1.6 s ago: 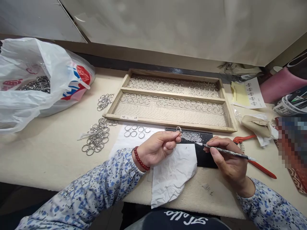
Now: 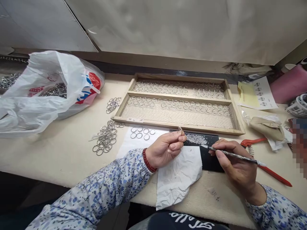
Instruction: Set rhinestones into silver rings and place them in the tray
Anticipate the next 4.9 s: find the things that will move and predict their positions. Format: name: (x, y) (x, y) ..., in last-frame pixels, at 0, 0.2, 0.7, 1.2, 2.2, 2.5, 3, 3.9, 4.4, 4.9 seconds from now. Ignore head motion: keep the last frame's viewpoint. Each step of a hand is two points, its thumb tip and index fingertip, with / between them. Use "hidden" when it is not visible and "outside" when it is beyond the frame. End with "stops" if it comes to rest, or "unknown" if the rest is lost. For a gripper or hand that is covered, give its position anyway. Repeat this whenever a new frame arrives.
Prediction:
patterned rhinestone picker pen: (232, 155) (234, 155) (227, 161) (224, 161) (223, 160) (226, 161) stops
silver ring: (181, 131) (185, 135) (190, 144) (189, 143) (189, 142) (189, 142) (187, 141) (157, 105) hidden hidden
left hand: (181, 133)/(182, 136) (186, 137)/(183, 143) (194, 143)/(188, 151) (193, 142)/(189, 152) (192, 142)/(188, 152) (191, 143)/(189, 152) (191, 142)/(185, 148) (156, 105)/(154, 108) (157, 106)/(154, 105) (159, 101)/(155, 104)
right hand: (217, 152)/(215, 150) (217, 152)/(215, 148) (210, 157)/(208, 151) (208, 156)/(205, 150) (208, 157)/(206, 152) (211, 157)/(209, 150) (214, 154)/(211, 148) (214, 156)/(212, 151) stops

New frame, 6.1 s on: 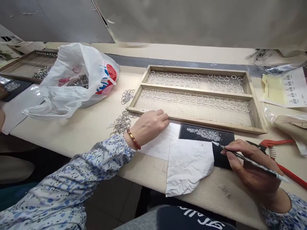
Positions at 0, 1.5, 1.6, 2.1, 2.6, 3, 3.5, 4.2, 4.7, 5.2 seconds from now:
patterned rhinestone picker pen: (248, 160) (240, 156) (240, 156) (244, 156) (232, 153) (234, 152) (232, 153) (238, 162) (236, 163) (235, 162)
silver ring: hidden (202, 143) (203, 142) (205, 142) (211, 145) (213, 142) (210, 140) (204, 140) stops
left hand: (166, 121)/(162, 127) (202, 145)/(199, 144) (203, 145)/(201, 143) (209, 144)/(207, 144) (214, 146)/(212, 151) (214, 148)/(217, 144) (211, 144)/(211, 142) (203, 146)/(205, 146) stops
right hand: (228, 154)/(227, 149) (226, 150)/(222, 146) (226, 151)/(222, 147) (226, 152)/(219, 144) (214, 148)/(215, 149) (215, 144)/(216, 146) (222, 148)/(213, 141) (221, 155)/(217, 147) (221, 157)/(213, 150) (222, 155)/(216, 148)

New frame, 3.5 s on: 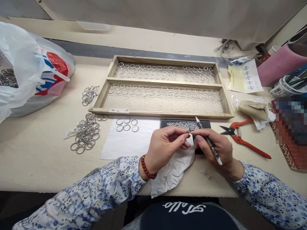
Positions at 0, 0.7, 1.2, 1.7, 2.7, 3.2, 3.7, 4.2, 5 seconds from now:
patterned rhinestone picker pen: (209, 141) (214, 149) (213, 150) stops
left hand: (190, 137)/(190, 134) (184, 139)/(185, 139) stops
right hand: (200, 138)/(192, 133) (200, 145)/(195, 138) (200, 147)/(192, 142) (200, 144)/(194, 139) stops

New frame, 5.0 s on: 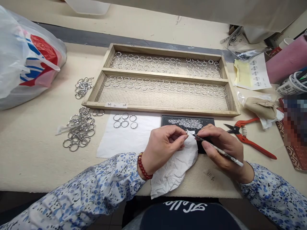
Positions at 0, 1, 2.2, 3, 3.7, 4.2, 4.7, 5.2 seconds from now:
patterned rhinestone picker pen: (217, 149) (220, 151) (220, 150) (220, 150) (226, 137) (225, 134) (224, 134) (226, 141)
right hand: (204, 143)/(198, 137) (206, 145)/(198, 141) (205, 144)/(199, 140) (205, 144)/(199, 141) (209, 134)/(206, 134) (208, 132)/(207, 132) (206, 131)/(205, 132) (206, 140)/(205, 136)

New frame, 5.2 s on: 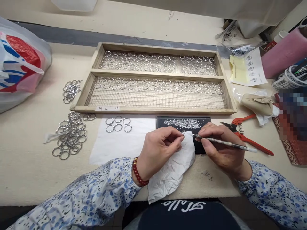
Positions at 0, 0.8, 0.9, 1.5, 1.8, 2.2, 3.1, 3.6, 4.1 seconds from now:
patterned rhinestone picker pen: (223, 142) (221, 144) (221, 144) (219, 132) (219, 132) (222, 142) (221, 142) (222, 142) (225, 137)
right hand: (203, 141)/(201, 137) (201, 143)/(198, 139) (201, 143)/(198, 139) (204, 132)/(203, 132) (204, 132)/(203, 132) (200, 141)/(199, 139) (201, 141)/(198, 139) (201, 141)/(199, 139) (204, 135)/(203, 134)

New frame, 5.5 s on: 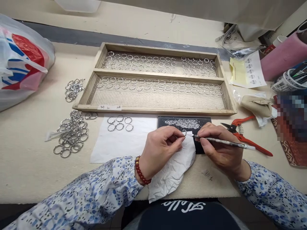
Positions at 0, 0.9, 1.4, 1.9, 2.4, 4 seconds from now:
patterned rhinestone picker pen: (223, 142) (234, 140) outside outside outside outside
left hand: (183, 139)/(185, 139) (181, 138)/(184, 139) (182, 141)/(185, 140) (181, 141)/(184, 138) (181, 141)/(186, 139) (178, 136)/(179, 134)
right hand: (201, 141)/(199, 139) (220, 134)/(211, 124) outside unknown

